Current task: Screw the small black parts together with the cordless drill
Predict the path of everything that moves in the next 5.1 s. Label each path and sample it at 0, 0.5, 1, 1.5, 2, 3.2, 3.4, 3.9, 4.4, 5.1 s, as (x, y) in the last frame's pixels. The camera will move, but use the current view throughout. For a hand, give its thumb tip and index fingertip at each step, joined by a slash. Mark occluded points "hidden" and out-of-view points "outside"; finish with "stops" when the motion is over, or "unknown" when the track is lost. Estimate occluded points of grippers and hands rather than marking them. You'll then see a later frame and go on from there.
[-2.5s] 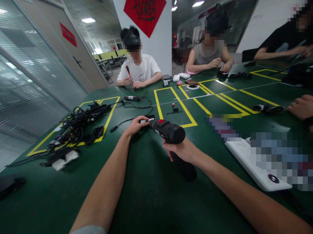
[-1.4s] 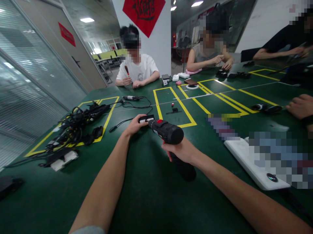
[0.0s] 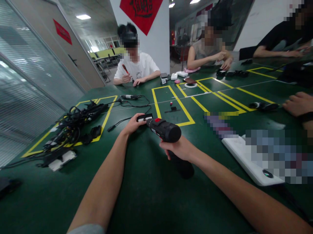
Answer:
right hand: (161, 148)/(163, 149) (161, 146)/(164, 148) (161, 147)/(162, 148) (160, 147)/(162, 148) (153, 151)/(158, 149) (161, 149)/(163, 148) stops

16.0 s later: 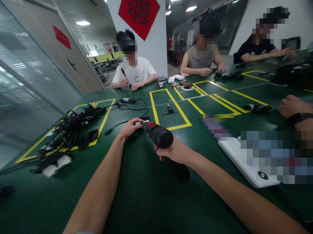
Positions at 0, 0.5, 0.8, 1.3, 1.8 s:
right hand: (158, 155)/(156, 150) (158, 154)/(158, 149) (159, 154)/(156, 149) (158, 153)/(155, 149) (157, 151)/(153, 141)

